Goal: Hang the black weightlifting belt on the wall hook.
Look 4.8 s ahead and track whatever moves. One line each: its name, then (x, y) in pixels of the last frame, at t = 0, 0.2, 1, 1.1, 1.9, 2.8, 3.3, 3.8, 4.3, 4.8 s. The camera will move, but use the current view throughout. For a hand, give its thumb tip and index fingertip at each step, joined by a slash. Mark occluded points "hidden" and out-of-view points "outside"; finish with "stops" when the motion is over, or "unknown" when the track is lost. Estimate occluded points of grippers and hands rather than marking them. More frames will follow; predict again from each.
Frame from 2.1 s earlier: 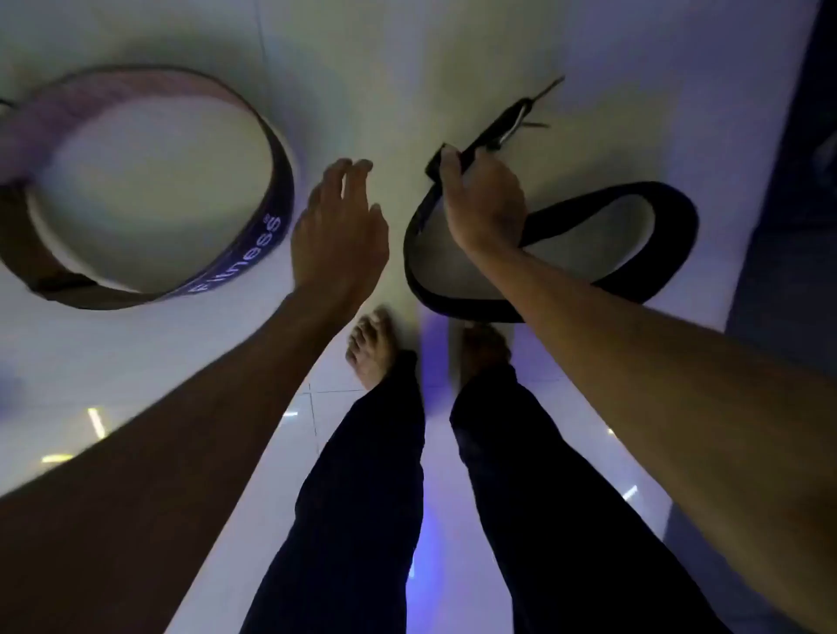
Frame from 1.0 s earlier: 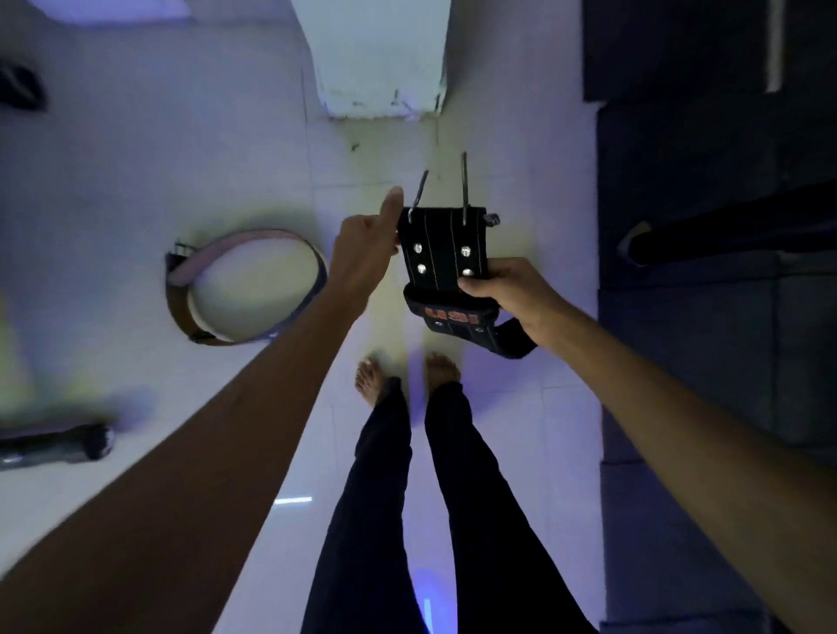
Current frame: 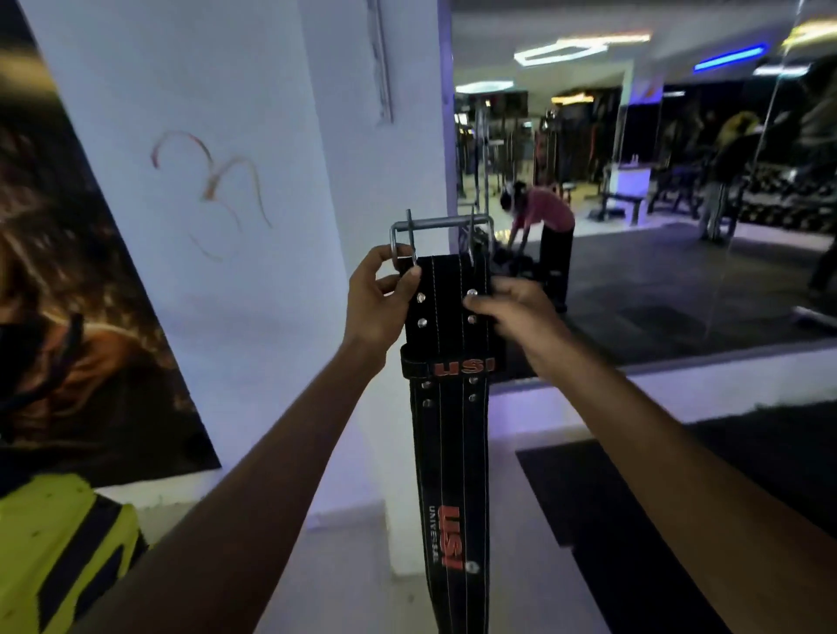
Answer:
black USI weightlifting belt: (450, 444) (449, 371) (452, 247) (455, 240) (442, 238) (426, 225) (433, 273) (445, 298) (459, 296) (478, 283)
left hand: (416, 272)/(414, 260) (406, 169)/(406, 156) outside outside outside (375, 24)/(402, 83) (424, 334)/(430, 330) (428, 333)/(428, 355) (397, 78)/(383, 42) (415, 91)/(419, 83)
right hand: (465, 304)/(460, 300) (470, 154)/(468, 157) (447, 258)/(463, 244) (445, 313)/(455, 300) (448, 324)/(451, 322) outside outside (448, 31)/(457, 20) (467, 74)/(484, 54) (482, 81)/(489, 63)

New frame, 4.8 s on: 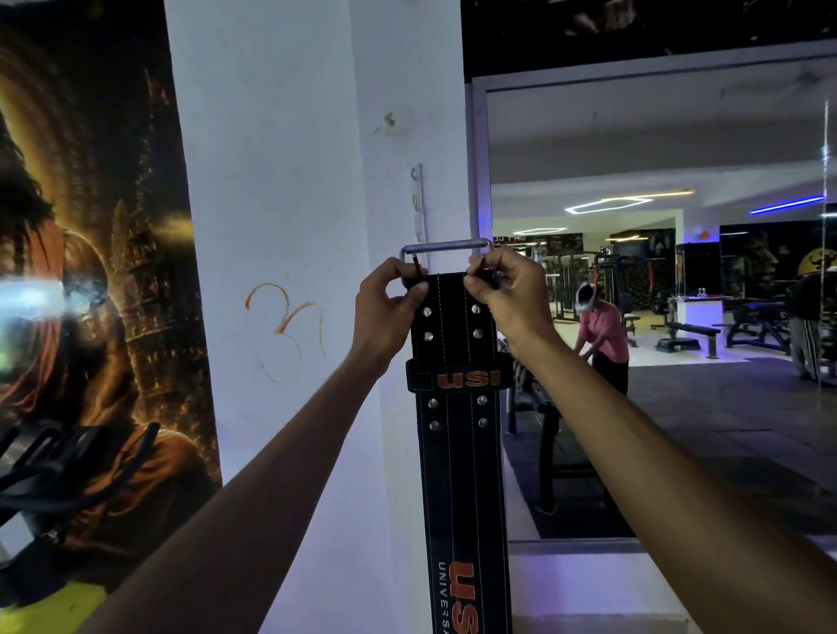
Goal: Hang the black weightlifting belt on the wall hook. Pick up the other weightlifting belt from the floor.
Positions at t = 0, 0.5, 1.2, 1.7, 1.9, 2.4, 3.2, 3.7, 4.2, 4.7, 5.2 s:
black USI weightlifting belt: (462, 451) (678, 356) (483, 339) (393, 317) (393, 312) (405, 310) (411, 312) (404, 347) stops
left hand: (419, 289)/(419, 288) (432, 295)/(432, 283) (425, 304)/(415, 285) (406, 300)/(397, 282) (403, 293)/(395, 277) (408, 281)/(400, 268) (411, 284)/(408, 284) (387, 354)/(386, 351) outside outside outside
right hand: (470, 284)/(471, 276) (479, 296)/(484, 287) (460, 297)/(462, 287) (431, 294)/(433, 286) (427, 288)/(429, 280) (429, 274)/(432, 269) (434, 277)/(446, 269) (423, 376)/(417, 369) outside outside outside

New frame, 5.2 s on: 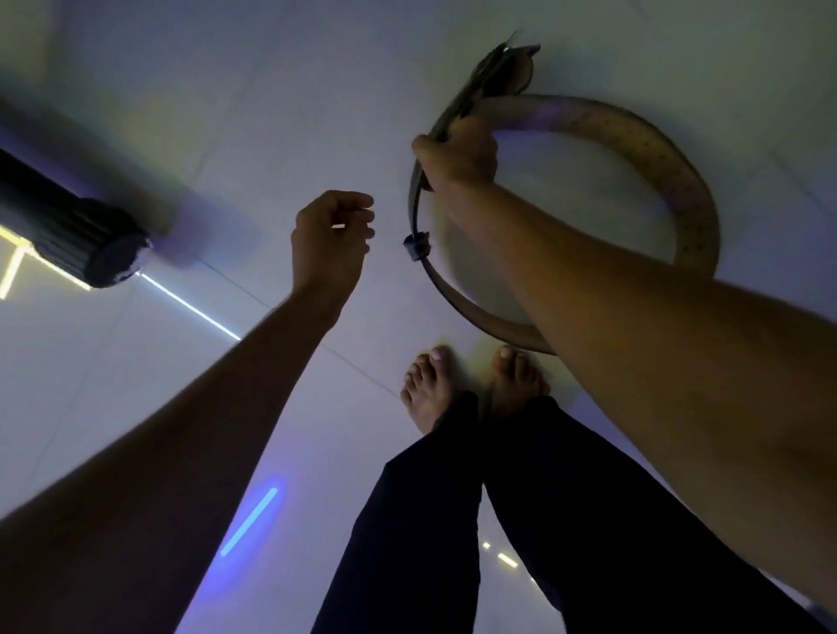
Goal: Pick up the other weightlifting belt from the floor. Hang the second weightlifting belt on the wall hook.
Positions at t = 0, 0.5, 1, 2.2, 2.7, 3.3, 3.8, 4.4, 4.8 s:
Rishi Fitness weightlifting belt: (562, 216) outside hidden hidden hidden hidden hidden hidden hidden

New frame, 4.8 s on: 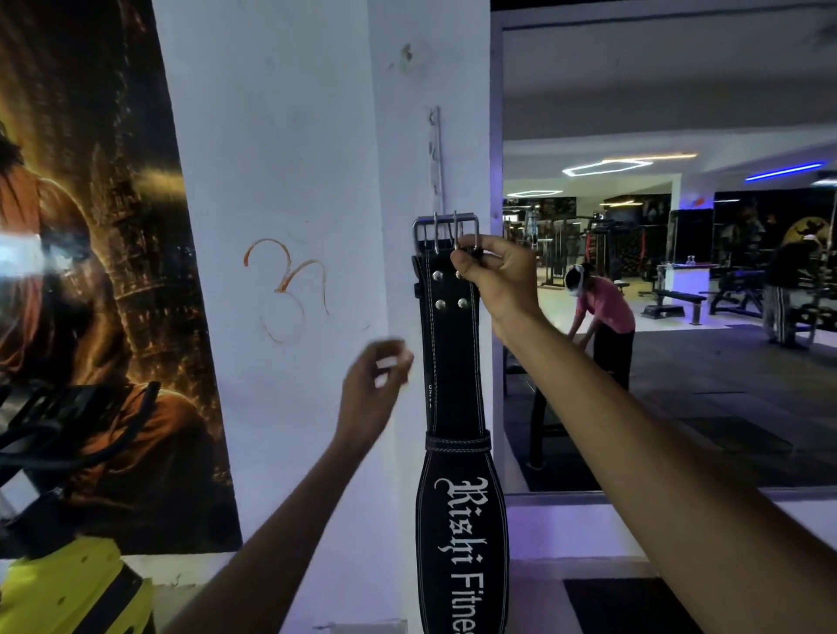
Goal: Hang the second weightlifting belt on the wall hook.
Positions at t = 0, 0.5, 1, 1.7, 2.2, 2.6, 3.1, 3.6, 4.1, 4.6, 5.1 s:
Rishi Fitness weightlifting belt: (458, 457) (464, 454) (474, 463) (466, 449) (474, 398) (456, 348) (438, 297) (441, 270) stops
left hand: (406, 357)/(406, 348) (439, 281)/(408, 240) (442, 278)/(446, 256) (447, 269)/(454, 250) (452, 238)/(453, 223) (434, 219)/(437, 211) (430, 189)/(416, 174) (429, 163)/(416, 149) (431, 169)/(418, 157) (430, 160)/(424, 170) (425, 164)/(425, 176)
right hand: (454, 260)/(463, 244) (462, 271)/(485, 263) (462, 265)/(466, 251) (473, 260)/(475, 249) (474, 226)/(474, 221) (455, 204)/(454, 204) (442, 179)/(457, 169) (440, 153)/(449, 146) (439, 158)/(449, 155) stops

